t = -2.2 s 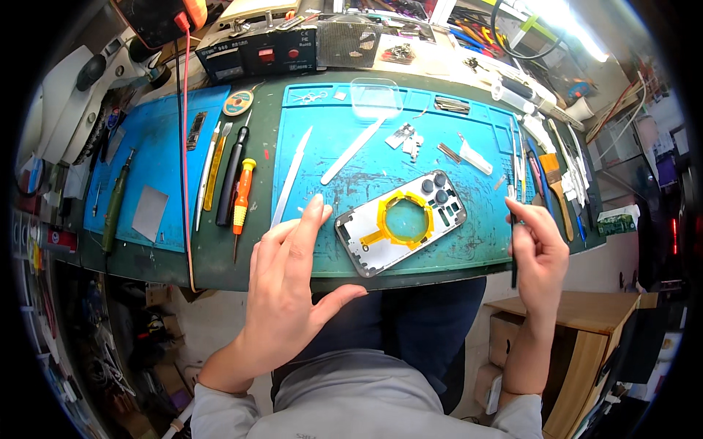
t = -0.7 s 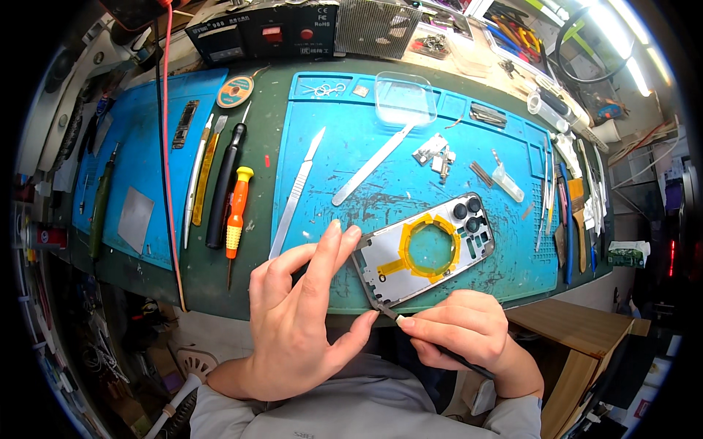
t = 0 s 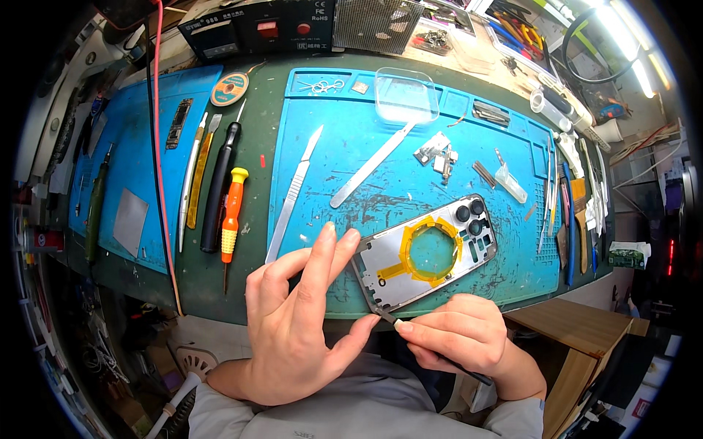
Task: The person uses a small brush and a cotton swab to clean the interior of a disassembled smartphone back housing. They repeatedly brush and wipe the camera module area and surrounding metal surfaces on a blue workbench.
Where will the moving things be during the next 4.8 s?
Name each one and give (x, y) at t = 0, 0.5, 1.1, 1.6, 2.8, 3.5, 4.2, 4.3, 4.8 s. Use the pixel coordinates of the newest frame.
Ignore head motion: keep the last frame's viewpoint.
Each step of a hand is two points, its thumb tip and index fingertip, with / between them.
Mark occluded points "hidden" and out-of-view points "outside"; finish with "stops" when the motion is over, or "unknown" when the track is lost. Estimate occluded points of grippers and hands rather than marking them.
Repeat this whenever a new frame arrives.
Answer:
left hand: (356, 318)/(327, 224) (356, 320)/(329, 226) (375, 325)/(326, 224) (378, 325)/(324, 224) (386, 326)/(327, 225) stops

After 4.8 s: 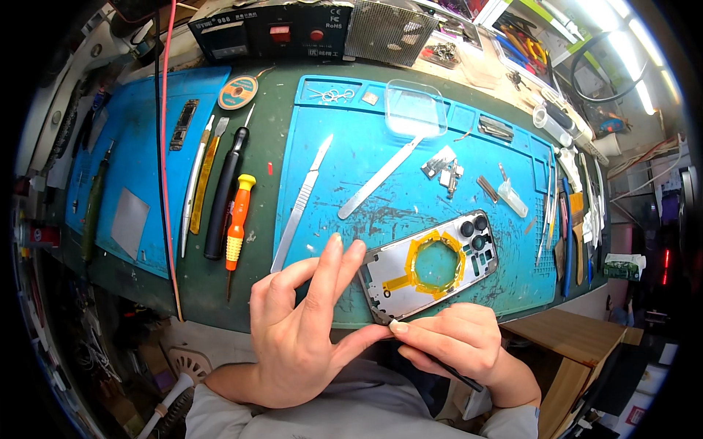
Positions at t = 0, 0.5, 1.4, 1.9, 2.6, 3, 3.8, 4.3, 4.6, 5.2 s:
black-handled scraper knife: (431, 356) (455, 332) (419, 324) (420, 324) (420, 324) (414, 323) (422, 327) (418, 324) stops
left hand: (388, 331)/(332, 236) (381, 340)/(365, 282) (388, 327)/(351, 281) stops
right hand: (402, 344)/(395, 323) (424, 342)/(434, 305) (399, 316)/(393, 289) (401, 314)/(392, 288) (399, 314)/(394, 289) (395, 312)/(389, 287) (404, 315)/(395, 293) (398, 315)/(390, 289) stops

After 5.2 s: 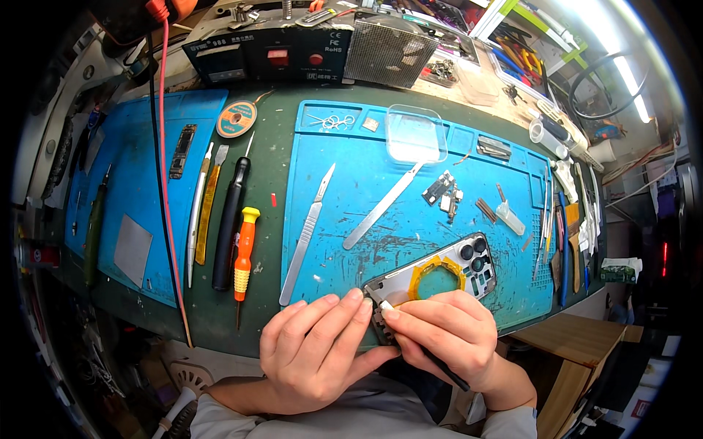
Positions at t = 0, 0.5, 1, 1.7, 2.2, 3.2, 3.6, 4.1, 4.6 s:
smartphone back housing with yellow tape ring: (428, 287) (427, 287) (428, 287) (428, 286) (427, 287) (427, 289) (423, 313) stops
black-handled scraper knife: (418, 342) (426, 341) (426, 339) (426, 339) (413, 333) (499, 320) (521, 329) (470, 297) (470, 305)
right hand: (399, 332)/(391, 312) (407, 328)/(400, 312) (411, 325)/(402, 308) (410, 326)/(403, 306) (405, 327)/(400, 310) (467, 319)/(481, 290) (495, 328)/(507, 304) (449, 301)/(442, 281) (451, 302)/(443, 285)

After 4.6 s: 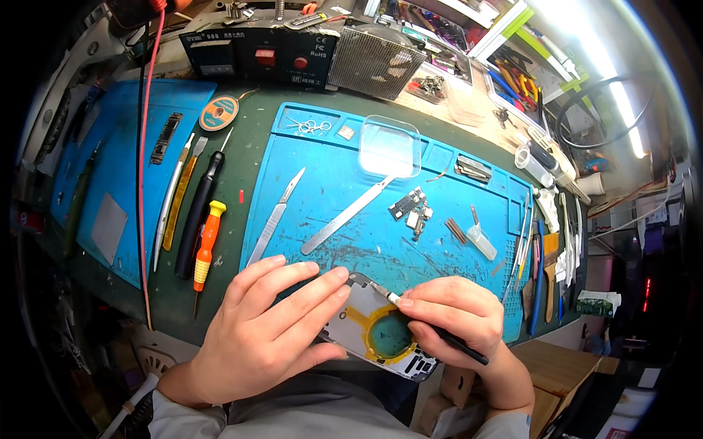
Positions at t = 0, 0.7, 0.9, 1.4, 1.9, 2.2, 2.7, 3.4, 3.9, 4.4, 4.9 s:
black-handled scraper knife: (429, 325) (431, 326) (430, 326) (429, 326) (431, 326) (427, 325) (424, 318) (429, 312) (425, 305) (429, 305) (424, 308)
right hand: (411, 320)/(403, 302) (407, 320)/(399, 303) (407, 322)/(399, 303) (405, 321)/(399, 301) (411, 317)/(402, 301) (406, 320)/(399, 301) (402, 319)/(393, 294) (404, 312)/(392, 291) (400, 310)/(388, 288) (404, 307)/(394, 288) (401, 314)/(388, 293)

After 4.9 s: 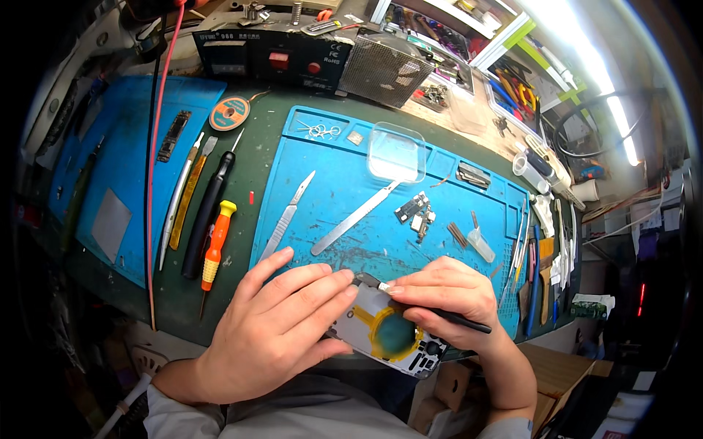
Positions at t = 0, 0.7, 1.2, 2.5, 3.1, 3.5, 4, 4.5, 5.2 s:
smartphone back housing with yellow tape ring: (388, 327) (381, 327) (359, 346) (357, 354) (354, 353) (354, 353) (354, 353) (353, 352) (329, 340)
black-handled scraper knife: (426, 307) (498, 297) (445, 340) (435, 344) (438, 343) (434, 345) (435, 343) (436, 334) (440, 336)
left hand: (342, 352)/(352, 293) (375, 377)/(421, 350) (351, 374)/(388, 356) (348, 381)/(387, 363) (343, 380)/(385, 363) unknown
right hand: (404, 313)/(393, 292) (475, 296)/(476, 265) (424, 334)/(425, 316) (415, 336)/(416, 316) (417, 335)/(418, 316) (417, 336)/(414, 318) (414, 334)/(416, 315) (415, 334)/(414, 311) (414, 340)/(411, 314)

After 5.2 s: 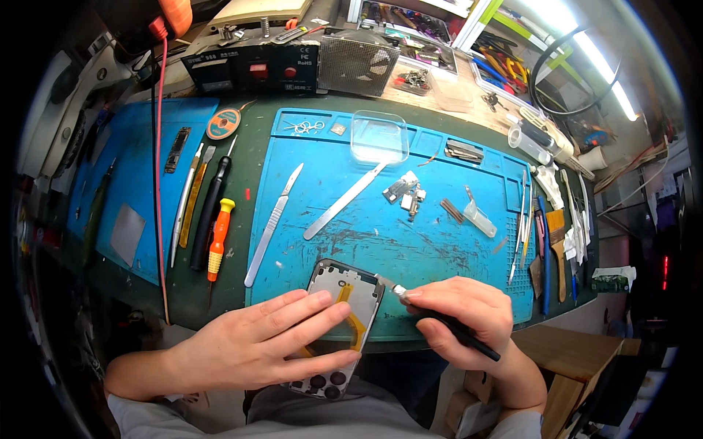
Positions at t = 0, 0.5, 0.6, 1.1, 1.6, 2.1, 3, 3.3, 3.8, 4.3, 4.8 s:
black-handled scraper knife: (440, 317) (423, 315) (422, 315) (422, 316) (422, 318) (420, 316) (422, 316) (423, 317) (412, 309) (396, 295) (392, 292)
right hand: (416, 324)/(407, 295) (405, 319)/(390, 296) stops

